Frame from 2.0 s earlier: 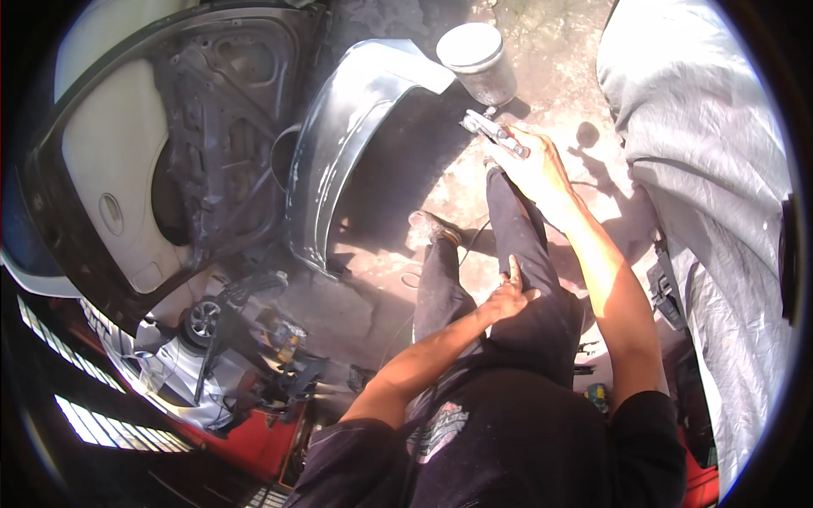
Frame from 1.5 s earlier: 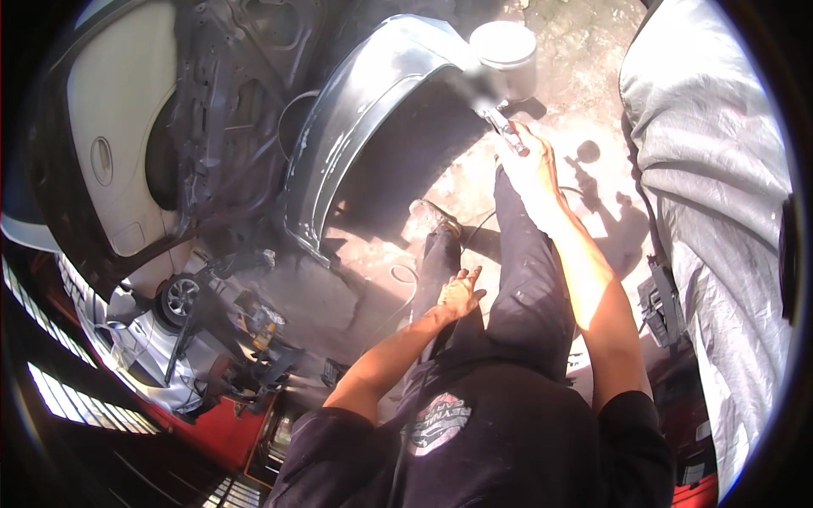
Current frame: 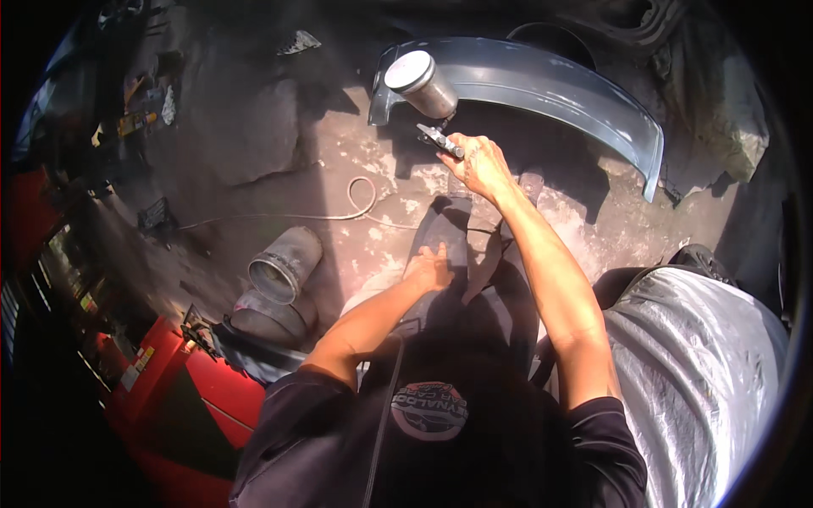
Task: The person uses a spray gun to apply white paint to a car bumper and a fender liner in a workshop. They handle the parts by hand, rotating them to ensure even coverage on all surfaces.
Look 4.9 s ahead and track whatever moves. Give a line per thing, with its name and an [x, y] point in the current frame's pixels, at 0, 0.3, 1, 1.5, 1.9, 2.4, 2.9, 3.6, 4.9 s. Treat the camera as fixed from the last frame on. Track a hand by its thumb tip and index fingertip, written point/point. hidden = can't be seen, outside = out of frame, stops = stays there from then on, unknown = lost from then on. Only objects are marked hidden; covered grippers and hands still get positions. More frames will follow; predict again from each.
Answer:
metal spray gun with white-lidded paint cup: [437, 122] [448, 61] [441, 80] [624, 148] [548, 140] [600, 167] [668, 185] [685, 212] [641, 263]
left hand: [453, 275]/[439, 244] [460, 284]/[448, 258] [464, 287]/[450, 260] [455, 283]/[443, 257] [446, 278]/[436, 251] [438, 273]/[430, 245] [440, 277]/[434, 247] [449, 279]/[440, 249] [443, 271]/[432, 236]
right hand: [444, 158]/[447, 143] [448, 95]/[453, 82] [437, 111]/[447, 103] [603, 163]/[607, 169] [530, 160]/[536, 161] [582, 183]/[583, 183] [653, 188]/[651, 191] [672, 210]/[667, 213] [631, 255]/[625, 258]

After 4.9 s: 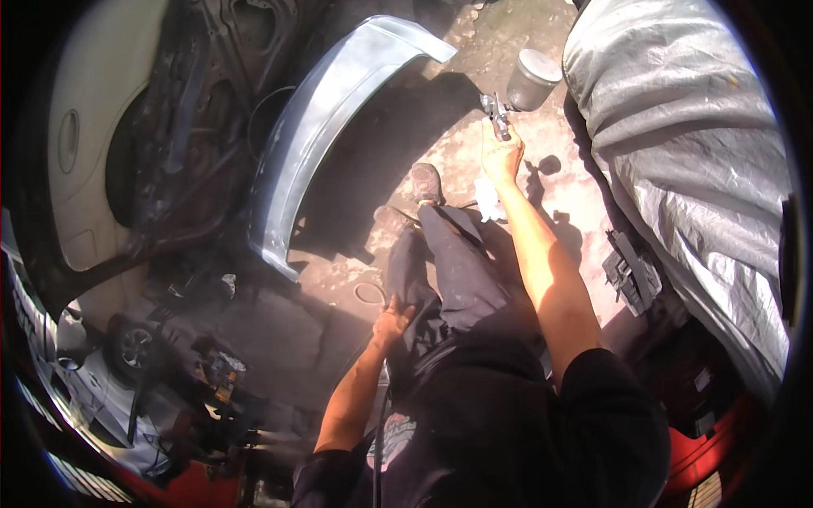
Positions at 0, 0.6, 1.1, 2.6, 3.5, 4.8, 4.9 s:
metal spray gun with white-lidded paint cup: [506, 105] [470, 70] outside outside [526, 36] outside outside
left hand: [414, 308]/[392, 293] [419, 310]/[398, 295] [410, 306]/[392, 294] [446, 298]/[419, 285] [434, 304]/[408, 286] stops
right hand: [485, 121]/[492, 126] [451, 88]/[461, 96] [404, 15]/[422, 24] [482, 8]/[488, 16] [534, 54]/[539, 63] outside outside

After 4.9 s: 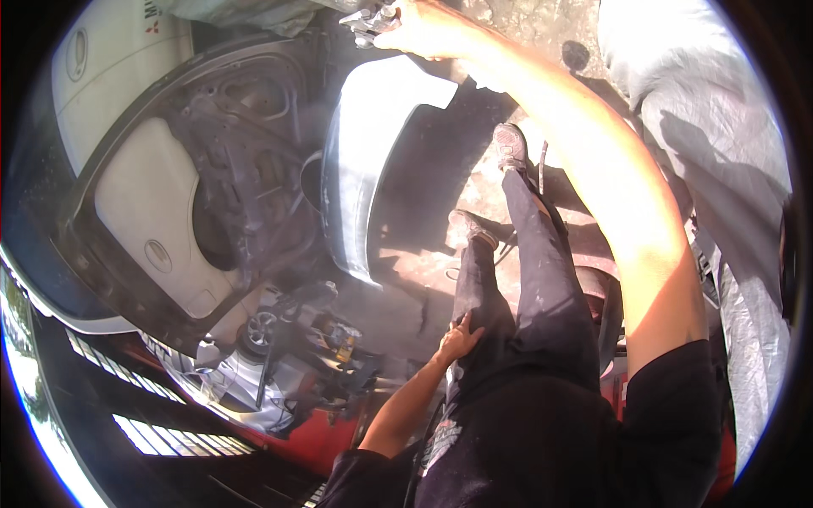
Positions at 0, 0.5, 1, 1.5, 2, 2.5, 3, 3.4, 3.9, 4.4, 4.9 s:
metal spray gun with white-lidded paint cup: [371, 19] [443, 36] [428, 74] [403, 112] [490, 163] [405, 185] [422, 195] [394, 254] [392, 246] [379, 292] [352, 311]
left hand: [483, 330]/[466, 309] [486, 325]/[468, 306] [482, 323]/[466, 303] [469, 317]/[455, 297] [449, 320]/[439, 297] [446, 320]/[434, 299] [450, 321]/[439, 299] [455, 321]/[445, 301] [479, 323]/[469, 305] [486, 339]/[476, 325] [484, 336]/[478, 322]
right hand: [376, 36]/[373, 30] [447, 61]/[461, 62] [437, 108]/[451, 100] [396, 144]/[418, 130] [467, 182]/[482, 175] [406, 214]/[422, 202] [426, 220]/[441, 211] [404, 274]/[410, 262] [403, 264]/[410, 253] [392, 304]/[394, 295] [367, 316]/[359, 308]

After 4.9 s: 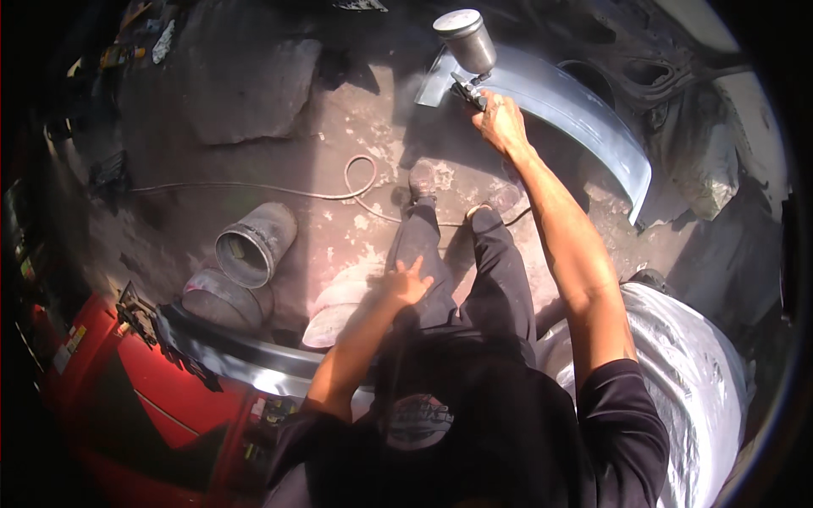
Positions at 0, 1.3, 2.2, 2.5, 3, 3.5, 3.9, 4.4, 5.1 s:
metal spray gun with white-lidded paint cup: [470, 79] [474, 68] [433, 16] [400, 39] [386, 26] [376, 31] [335, 117] [373, 51] [373, 49]
left hand: [431, 280]/[418, 256] [296, 181]/[287, 153] [171, 139]/[191, 115] [164, 121]/[184, 95] [166, 89]/[188, 68] [167, 75]/[189, 58] [169, 72]/[190, 57] stops
right hand: [478, 114]/[478, 94] [447, 80]/[461, 81] [410, 1]/[409, 14] [380, 24]/[377, 38] [366, 13]/[364, 26] [355, 20]/[356, 32] [335, 84]/[334, 90] [350, 36]/[354, 48] [348, 38]/[352, 48]

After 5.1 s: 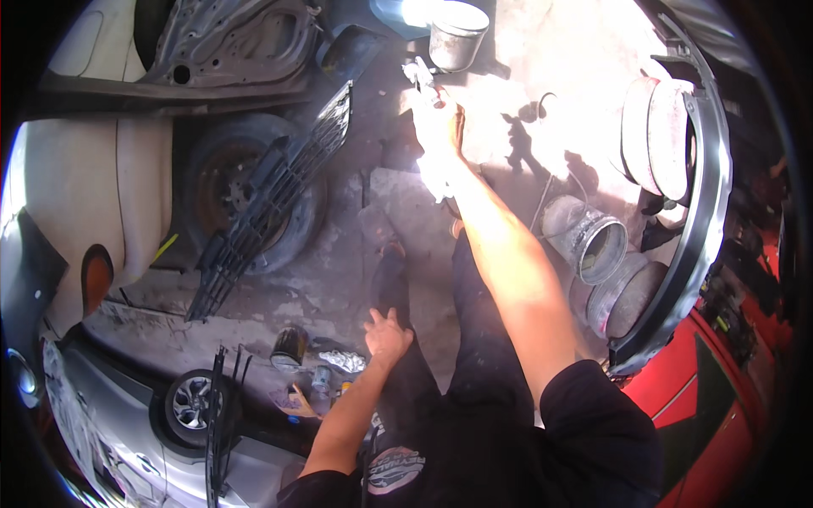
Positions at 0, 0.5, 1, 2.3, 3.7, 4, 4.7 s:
metal spray gun with white-lidded paint cup: [429, 66] [476, 89] [509, 110] [489, 31] outside outside hidden
left hand: [406, 332]/[390, 310] [402, 333]/[385, 311] [390, 330]/[377, 304] [412, 316]/[398, 305] [528, 259]/[495, 221] [539, 212]/[499, 181] [607, 147]/[566, 144]
right hand: [416, 94]/[423, 93] [452, 102]/[455, 104] [481, 114]/[481, 112] [470, 51]/[477, 56] [527, 0]/outside outside outside

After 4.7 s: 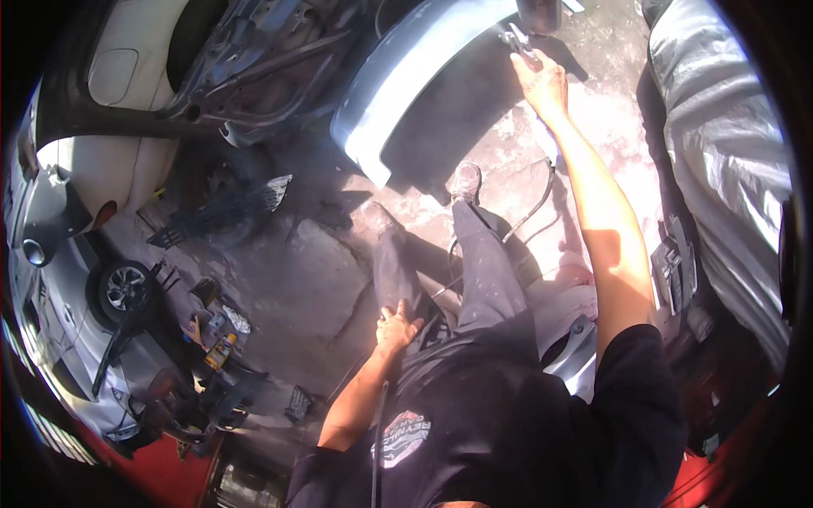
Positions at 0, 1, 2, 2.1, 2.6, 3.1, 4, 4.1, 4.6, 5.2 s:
metal spray gun with white-lidded paint cup: [523, 38] [433, 76] [422, 174] [432, 156] [448, 158] [450, 162] [558, 62] [558, 67] [543, 71] [551, 52]
left hand: [423, 323]/[401, 300] [461, 323]/[441, 308] [466, 324]/[446, 310] [463, 325]/[444, 311] [446, 330]/[428, 315] [431, 334]/[417, 313] [451, 325]/[435, 305] [450, 325]/[434, 305] [444, 323]/[428, 304] [444, 320]/[427, 301]
right hand: [513, 55]/[523, 58] [429, 104]/[439, 99] [440, 191]/[443, 183] [446, 178]/[450, 170] [452, 186]/[455, 176] [456, 188]/[457, 181] [543, 76]/[546, 77] [542, 81]/[545, 83] [536, 91]/[536, 93] [552, 71]/[553, 73]

